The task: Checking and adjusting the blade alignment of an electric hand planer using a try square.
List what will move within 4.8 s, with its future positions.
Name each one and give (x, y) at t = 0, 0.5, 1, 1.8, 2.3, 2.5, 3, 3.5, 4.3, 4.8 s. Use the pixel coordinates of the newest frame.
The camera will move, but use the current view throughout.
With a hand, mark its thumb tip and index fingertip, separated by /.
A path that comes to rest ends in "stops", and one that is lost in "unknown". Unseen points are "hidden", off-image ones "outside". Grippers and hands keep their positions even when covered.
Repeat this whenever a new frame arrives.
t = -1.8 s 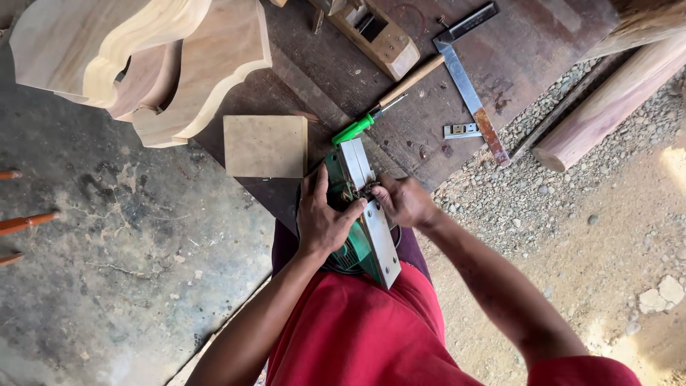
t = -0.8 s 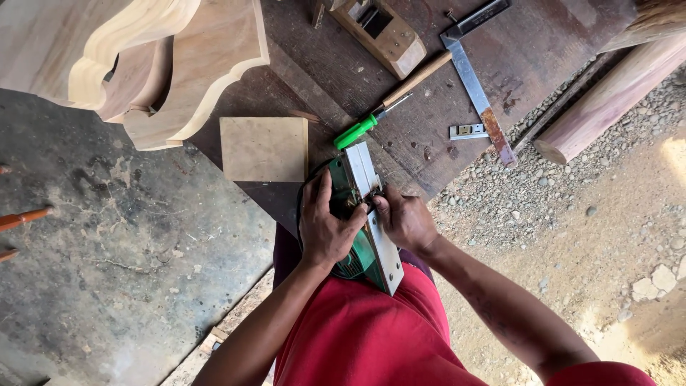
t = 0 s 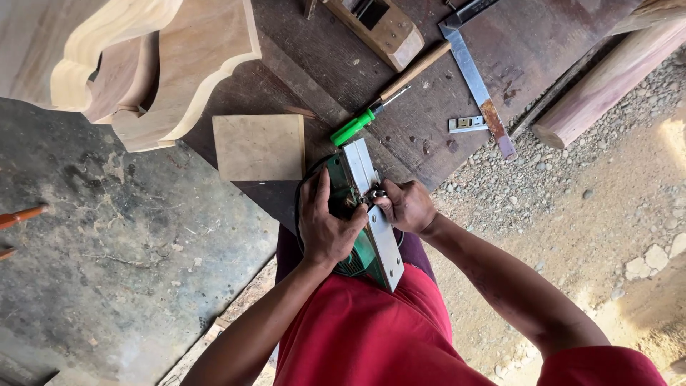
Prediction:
green electric hand planer: (362, 216) (363, 210) (363, 204) (371, 206) (373, 210) (375, 202) (374, 206) (373, 207) (383, 208) (385, 208)
small metal socket wrench: (376, 193) (378, 188) (425, 230) (438, 207) (439, 177) (408, 136) (412, 149) stops
metal planer blade with holder plate: (467, 124) (467, 124) (467, 124) (467, 124) (467, 124) (467, 124) (473, 120) (465, 122) (450, 172) (433, 186)
left hand: (364, 209)/(324, 166) (365, 204)/(322, 167) (347, 183)/(296, 174) (365, 191)/(303, 181) (368, 180)/(305, 169) (363, 175)/(310, 160) (375, 181)/(323, 154) (384, 191)/(344, 140) (397, 207)/(383, 187) (397, 206)/(392, 189)
right hand: (373, 201)/(388, 200) (381, 183)/(384, 188) (410, 239)/(419, 217) (432, 211)/(445, 204) (427, 188)/(446, 171) (405, 164)/(415, 138) (475, 129)/(482, 111) (474, 127)/(473, 103) (450, 175)/(445, 176) (427, 188)/(423, 188)

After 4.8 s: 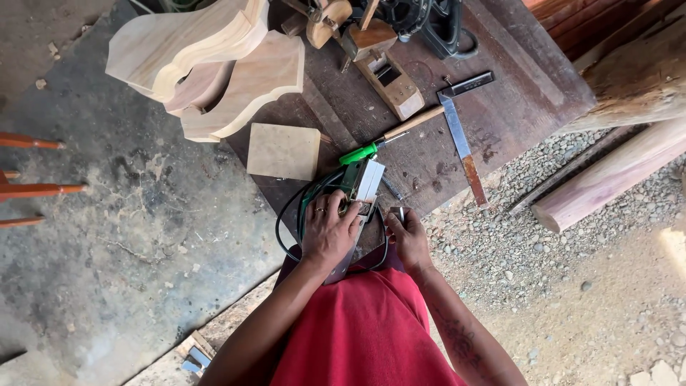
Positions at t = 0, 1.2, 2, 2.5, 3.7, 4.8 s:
metal planer blade with holder plate: (398, 214) (368, 205) (363, 204) (366, 200) stops
left hand: (358, 218)/(355, 203) (354, 218)/(347, 205) (354, 216)/(349, 204) (356, 204)/(351, 200) (352, 195)/(344, 186) (357, 196)/(348, 185)
right hand: (391, 214)/(390, 215) (375, 212)/(373, 203) (368, 207)/(364, 198) (365, 207)/(369, 198) (374, 204)/(375, 198) (372, 204)/(372, 209)

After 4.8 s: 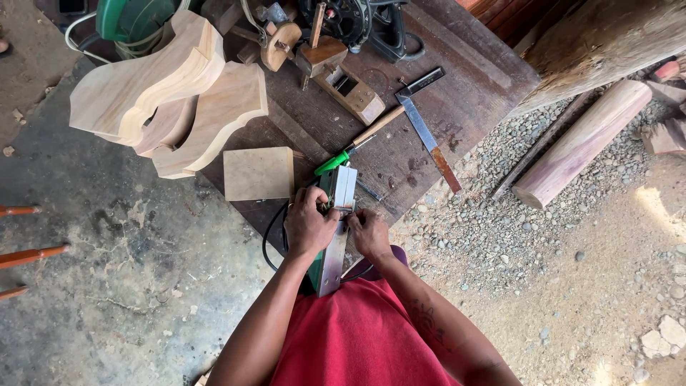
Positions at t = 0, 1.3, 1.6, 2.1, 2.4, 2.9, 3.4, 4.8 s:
small dark bolt: (402, 80) (402, 80) (402, 80) (402, 80) (402, 80) (402, 80) (403, 81) (347, 216)
right hand: (351, 215)/(353, 220) (350, 215)/(350, 208) (349, 218)/(352, 215) (338, 219)/(342, 217) (336, 216)/(340, 213) (337, 210)/(342, 213) (402, 81)/(409, 75) (351, 222)/(352, 217)

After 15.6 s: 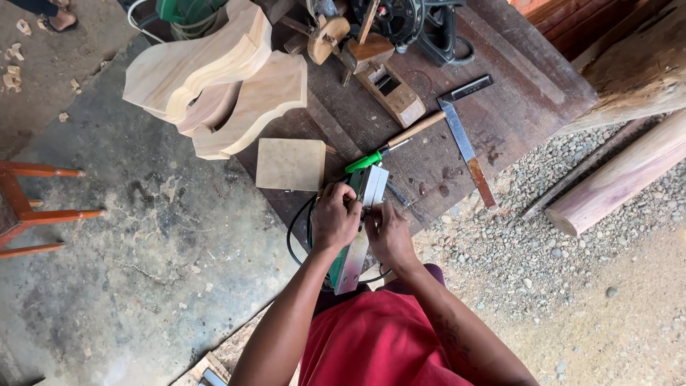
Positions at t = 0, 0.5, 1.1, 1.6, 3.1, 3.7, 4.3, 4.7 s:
green electric hand planer: (354, 228) (354, 229) (354, 229) (354, 229) (356, 228) (358, 230) (361, 229) (371, 236)
small metal socket wrench: (399, 194) (399, 194) (399, 194) (399, 194) (399, 194) (399, 194) (399, 194) (389, 184)
left hand: (355, 200)/(350, 197) (356, 200)/(350, 197) (356, 201)/(351, 198) (357, 201)/(351, 198) (355, 201)/(351, 198) (351, 199)/(347, 195) (333, 233)/(336, 237) (353, 257)/(361, 255)
right hand: (368, 217)/(374, 211) (371, 214)/(376, 214) (369, 218)/(373, 212) (374, 214)/(379, 215) (372, 216)/(375, 218) (376, 224)/(384, 228) (389, 233)/(401, 223) (402, 188)/(410, 177)

